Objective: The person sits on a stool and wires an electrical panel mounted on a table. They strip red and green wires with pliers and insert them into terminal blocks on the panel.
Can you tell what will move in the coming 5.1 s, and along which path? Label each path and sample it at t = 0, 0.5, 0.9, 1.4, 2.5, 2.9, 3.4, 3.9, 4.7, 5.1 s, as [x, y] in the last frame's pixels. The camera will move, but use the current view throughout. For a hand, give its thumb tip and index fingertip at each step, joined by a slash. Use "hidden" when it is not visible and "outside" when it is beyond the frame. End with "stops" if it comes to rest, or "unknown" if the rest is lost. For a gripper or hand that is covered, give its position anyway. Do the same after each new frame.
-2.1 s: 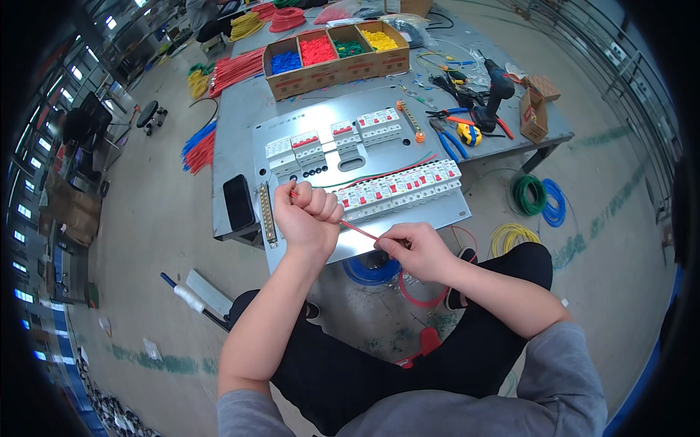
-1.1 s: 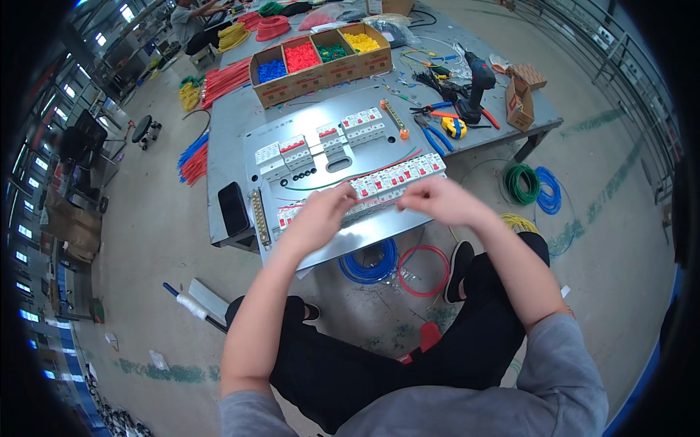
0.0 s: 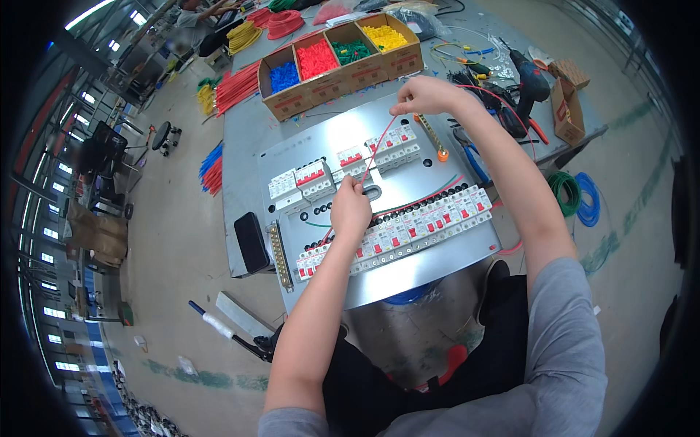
blue-handled pliers: [470, 155] [470, 155] [470, 155] [470, 155] [470, 155] [470, 155] [568, 155] [446, 291] [437, 307] [451, 317]
red wire piece: [381, 142] [383, 135] [378, 138] [385, 127] [308, 270] [308, 286] [330, 279] [345, 295] [348, 307] [349, 307]
left hand: [357, 184]/[357, 188] [371, 183]/[368, 186] [367, 185]/[364, 188] [366, 179]/[362, 183] [385, 310]/[382, 310] [378, 309]/[373, 305] [387, 290]/[384, 289] [423, 318]/[416, 315] [428, 334]/[426, 332] [416, 351]/[417, 348]
right hand: [397, 108]/[408, 108] [396, 110]/[394, 112] [396, 116]/[392, 117] [404, 105]/[401, 104] [476, 158]/[478, 154] [468, 163]/[483, 158] [552, 147]/[536, 157] [439, 307]/[435, 289] [432, 312]/[441, 292] [431, 330]/[440, 329]

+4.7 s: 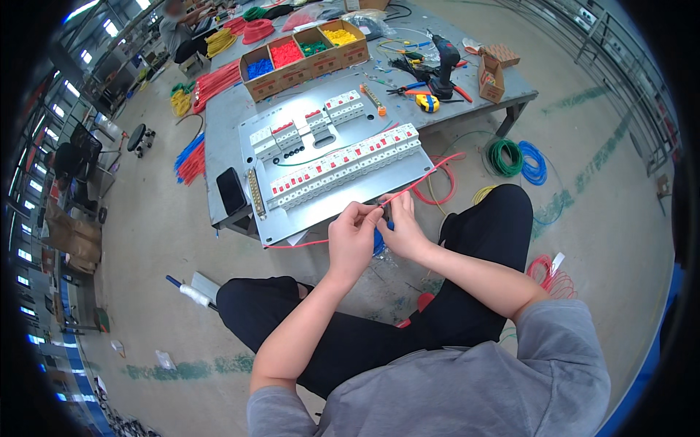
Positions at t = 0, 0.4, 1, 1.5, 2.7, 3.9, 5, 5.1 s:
blue-handled pliers: [387, 216] [399, 215] [398, 140] [404, 100] [406, 109] stops
red wire piece: [314, 243] [314, 238] [266, 197] hidden [337, 134] stops
red wire piece: hidden hidden hidden hidden hidden [512, 115] [346, 238] [346, 239]
left hand: [377, 209]/[376, 213] [368, 217]/[369, 217] [307, 188]/[315, 177] [260, 154]/[259, 139] [312, 197]/[315, 186] [364, 226]/[370, 207] [304, 205]/[317, 215] [304, 205]/[316, 218]
right hand: [383, 217]/[386, 195] [382, 218]/[390, 222] [380, 142]/[381, 160] [396, 102]/[401, 110] [496, 202]/[493, 204] [531, 93]/[526, 83] [363, 240]/[363, 260] [363, 242]/[364, 261]

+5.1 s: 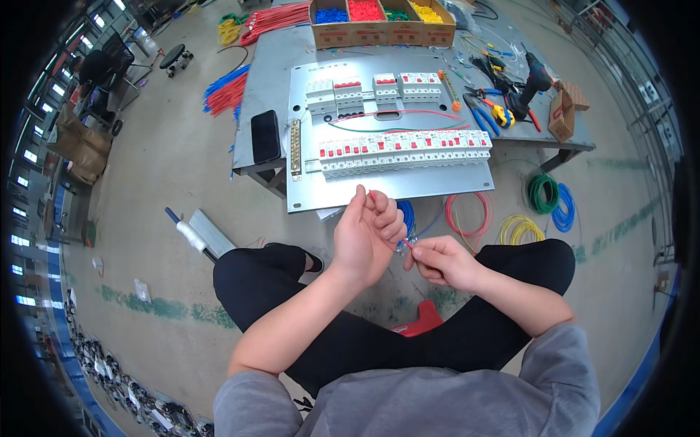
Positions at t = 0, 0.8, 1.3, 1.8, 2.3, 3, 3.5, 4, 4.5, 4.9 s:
red wire piece: [400, 240] [392, 219] [355, 217] [395, 208] [357, 175] [362, 96] [359, 121] [362, 136] [367, 131] [308, 132]
left hand: [363, 186]/[376, 208] [324, 166]/[343, 163] [410, 240]/[419, 215] [372, 208]/[374, 202] [265, 182]/[270, 188] [313, 123]/[317, 131] [323, 142]/[325, 149] [332, 150]/[336, 153] [331, 148]/[334, 152] [371, 115]/[367, 110]
right hand: [415, 248]/[408, 269] [414, 231]/[411, 240] [410, 239]/[408, 244] [465, 210]/[463, 215] [531, 194]/[549, 199] [484, 77]/[485, 84] [393, 107]/[395, 112] [390, 118]/[392, 120] [402, 118]/[404, 117] [405, 111]/[407, 110]

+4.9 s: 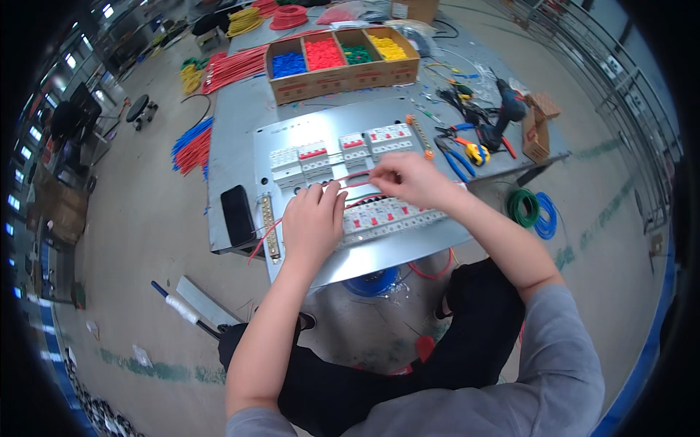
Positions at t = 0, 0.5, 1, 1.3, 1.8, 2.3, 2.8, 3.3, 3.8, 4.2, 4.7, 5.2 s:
blue-handled pliers: [453, 157] [465, 165] [480, 175] [491, 183] [420, 281] [417, 288] [428, 283] [473, 205] [456, 149] [458, 165] stops
red wire piece: [278, 222] [304, 280] [315, 317] [322, 320] [389, 291] [396, 289] [407, 292] [348, 230] [339, 212] stops
red wire piece: hidden hidden hidden hidden hidden hidden [450, 225] [450, 225] [450, 225] [450, 225] [444, 228] [399, 283]
left hand: [340, 197]/[336, 191] [379, 256]/[379, 254] [387, 282]/[383, 281] [381, 271]/[374, 272] [405, 281]/[401, 281] [407, 284]/[403, 283] [401, 292]/[399, 295] [249, 248]/[250, 229] [303, 241]/[301, 243] [326, 234]/[331, 238] [354, 257]/[364, 253] [386, 270]/[393, 265]
right hand: [375, 185]/[377, 182] [426, 172]/[425, 169] [455, 152]/[465, 156] [488, 164]/[478, 180] [415, 289]/[416, 270] [410, 294]/[417, 275] [412, 287]/[413, 296] [458, 195]/[453, 210] [454, 159]/[460, 148] [441, 179]/[442, 170] [440, 232]/[441, 226] [402, 279]/[404, 280]

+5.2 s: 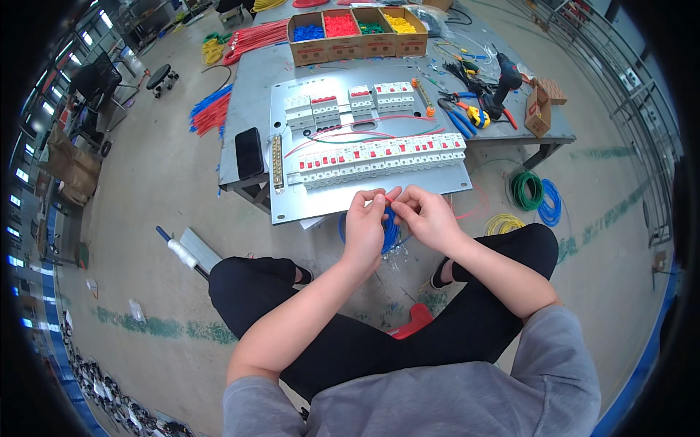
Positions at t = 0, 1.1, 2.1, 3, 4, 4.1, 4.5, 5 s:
red wire piece: [392, 204] [367, 211] [401, 208] [379, 99] [361, 133] [361, 133] [300, 129] [296, 138]
left hand: [380, 193]/[388, 192] [302, 161]/[310, 182] [382, 209]/[381, 194] [328, 127]/[327, 131] [337, 151]/[333, 153] [337, 151]/[332, 152] [346, 129]/[342, 129] [376, 156]/[378, 148]
right hand: [395, 206]/[398, 209] [387, 225]/[385, 234] [428, 211]/[428, 214] [441, 86]/[455, 89] [376, 123]/[381, 123] [376, 123]/[380, 123] [383, 114]/[386, 114] [389, 148]/[390, 151]

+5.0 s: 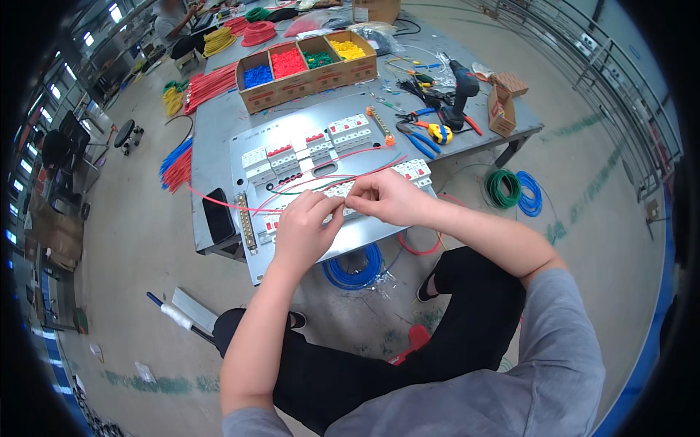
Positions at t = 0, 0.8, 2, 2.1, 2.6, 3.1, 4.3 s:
blue-handled pliers: [418, 139] hidden [380, 250] [378, 252] [386, 256] [373, 143] [399, 147]
red wire piece: [254, 210] [244, 289] [306, 305] [304, 306] [305, 298] [290, 175] [325, 179]
left hand: [337, 210]/[338, 202] [313, 247]/[311, 241] [366, 250]/[365, 247] [364, 251]/[364, 248] [362, 273]/[369, 257] [339, 275]/[330, 247] [352, 262]/[353, 262]
right hand: [349, 199]/[351, 200] [416, 129]/[430, 126] [374, 259]/[381, 242] [373, 258]/[383, 245] [369, 257]/[372, 269] [355, 147]/[370, 149] [440, 191]/[437, 182]

